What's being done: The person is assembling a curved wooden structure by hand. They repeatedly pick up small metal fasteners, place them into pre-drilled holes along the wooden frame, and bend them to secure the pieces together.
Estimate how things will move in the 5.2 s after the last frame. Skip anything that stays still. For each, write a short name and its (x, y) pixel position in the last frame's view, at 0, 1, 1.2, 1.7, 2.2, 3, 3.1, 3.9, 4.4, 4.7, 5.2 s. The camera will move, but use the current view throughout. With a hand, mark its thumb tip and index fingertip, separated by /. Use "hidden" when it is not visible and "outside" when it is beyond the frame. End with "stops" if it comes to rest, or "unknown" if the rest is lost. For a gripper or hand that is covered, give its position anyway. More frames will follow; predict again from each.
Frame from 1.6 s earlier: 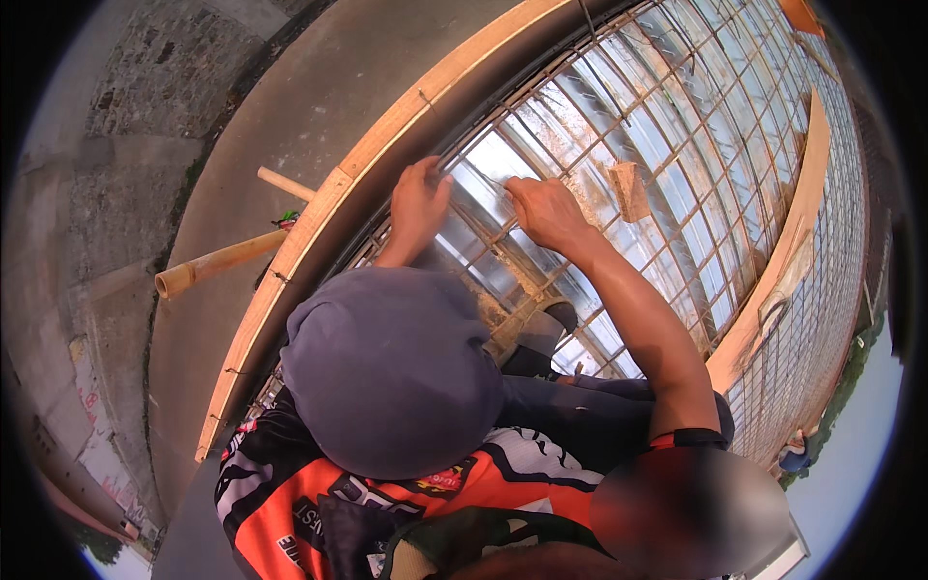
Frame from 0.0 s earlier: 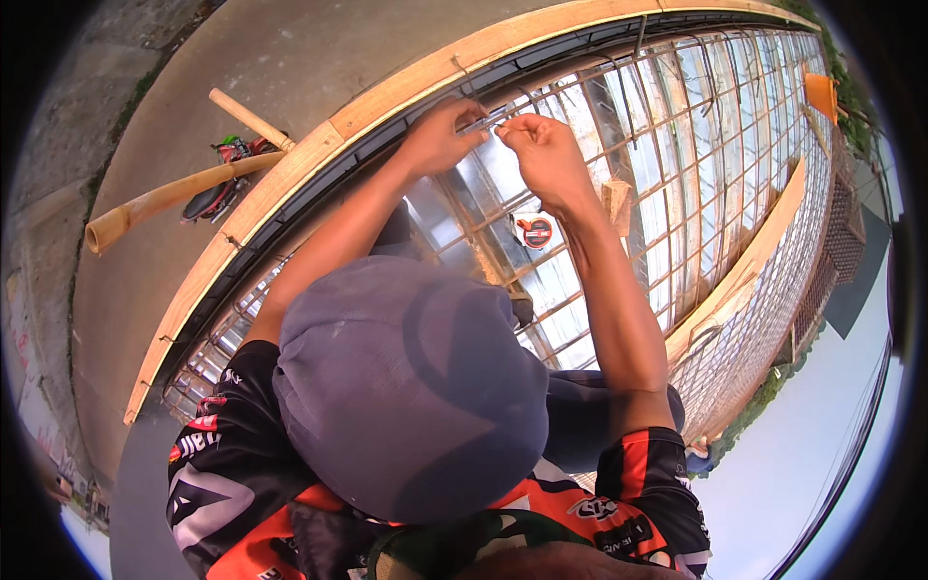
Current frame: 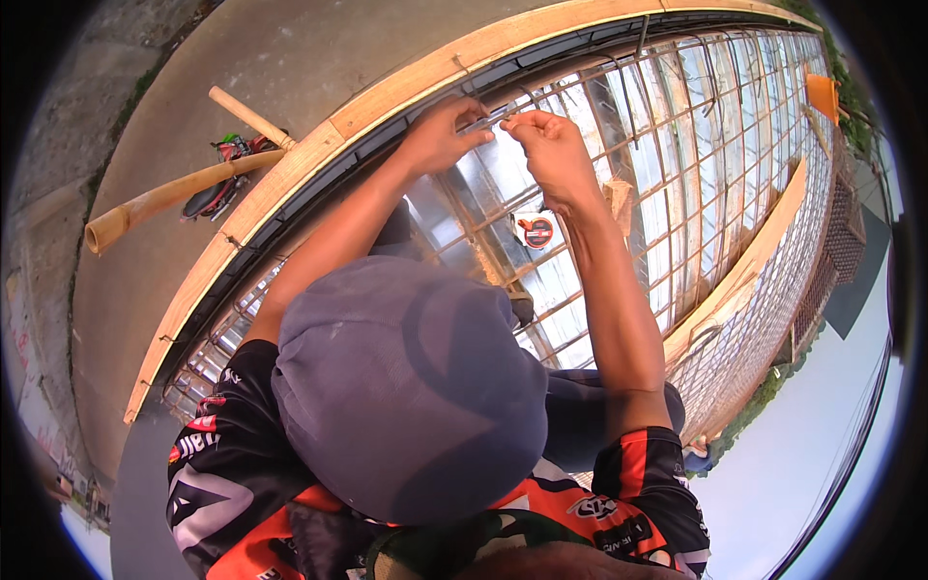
thin metal tie wire: (494, 122) (490, 102) (511, 92) (481, 150) (489, 132) (479, 97) (488, 99) (488, 134) (480, 87) (462, 72) (454, 65)
left hand: (490, 134)/(482, 119) (469, 127)/(474, 111) (455, 131)/(462, 121) (459, 173)/(459, 166) (476, 151)/(477, 145) (469, 127)/(475, 111) (466, 134)/(466, 119) (459, 152)/(456, 145) (472, 64)/(469, 52) (458, 49)/(456, 42) (446, 43)/(443, 30)
right hand: (507, 122)/(500, 130) (513, 57)/(498, 65) (558, 66)/(552, 60) (487, 151)/(489, 158) (503, 130)/(499, 139) (493, 79)/(506, 60) (513, 78)/(522, 62) (477, 143)/(471, 130) (475, 114)/(486, 89) (467, 100)/(471, 73) (473, 101)/(467, 75)

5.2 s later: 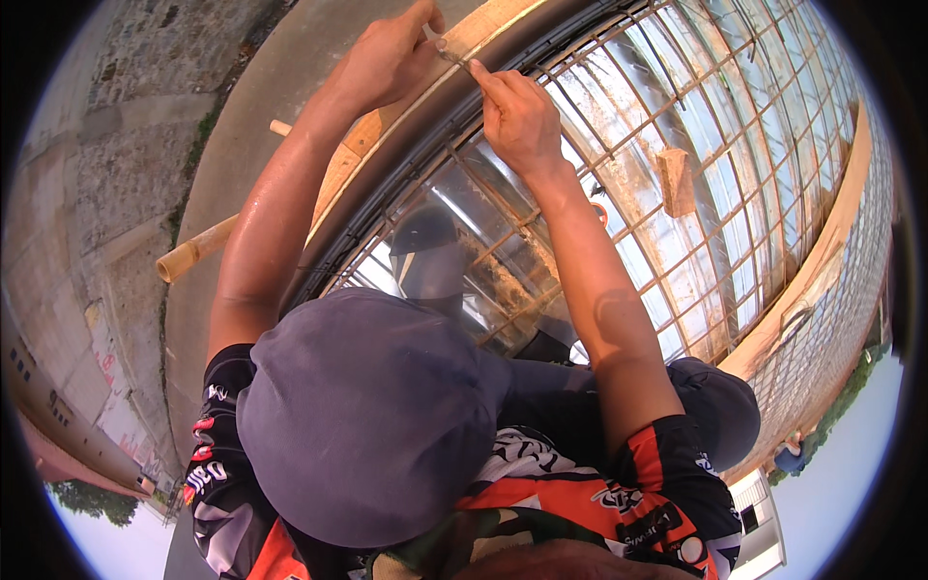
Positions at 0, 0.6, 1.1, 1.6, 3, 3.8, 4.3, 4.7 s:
thin metal tie wire: (455, 59) (446, 73) (414, 81) (407, 65) hidden (405, 48) (369, 40) (388, 50)
left hand: (438, 41)/(433, 29) (430, 61)/(428, 58) (432, 85)/(408, 52) (447, 61)/(438, 23) (148, 438)/(284, 484) (144, 496)/(255, 520) (133, 494)/(245, 535) (140, 475)/(246, 518)
right hand: (488, 91)/(472, 66) (442, 67)/(449, 78) (434, 66)/(444, 76) (477, 53)/(493, 51) (441, 46)/(448, 43) (455, 28)/(469, 27) (457, 84)/(463, 92) (464, 37)/(472, 33)

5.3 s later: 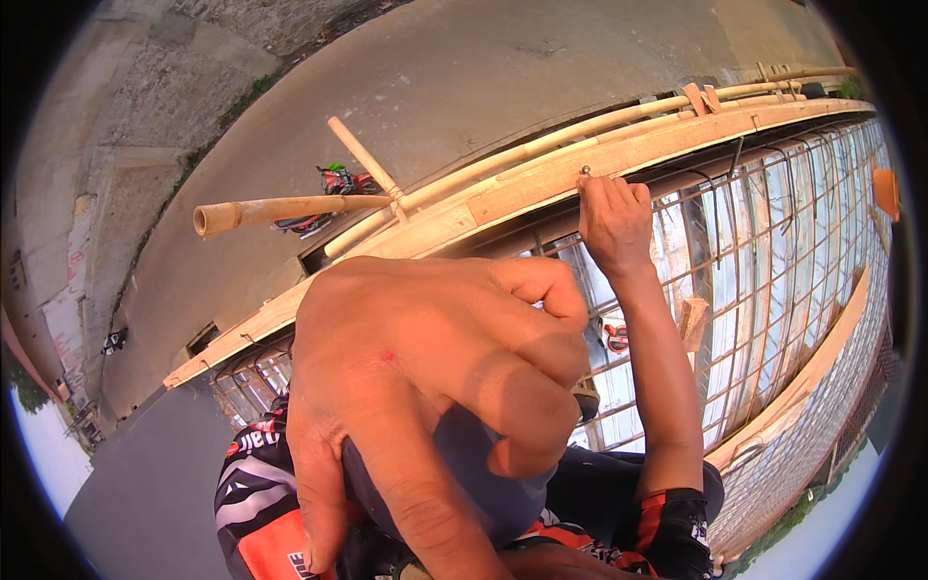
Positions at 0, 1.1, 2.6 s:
thin metal tie wire: (584, 177) (563, 193) (701, 253)
left hand: (301, 564)/outside (619, 302)/(622, 279) (602, 520)/(606, 553)
right hand: (583, 186)/(587, 189) (598, 139)/(593, 146) (609, 349)/(617, 319)

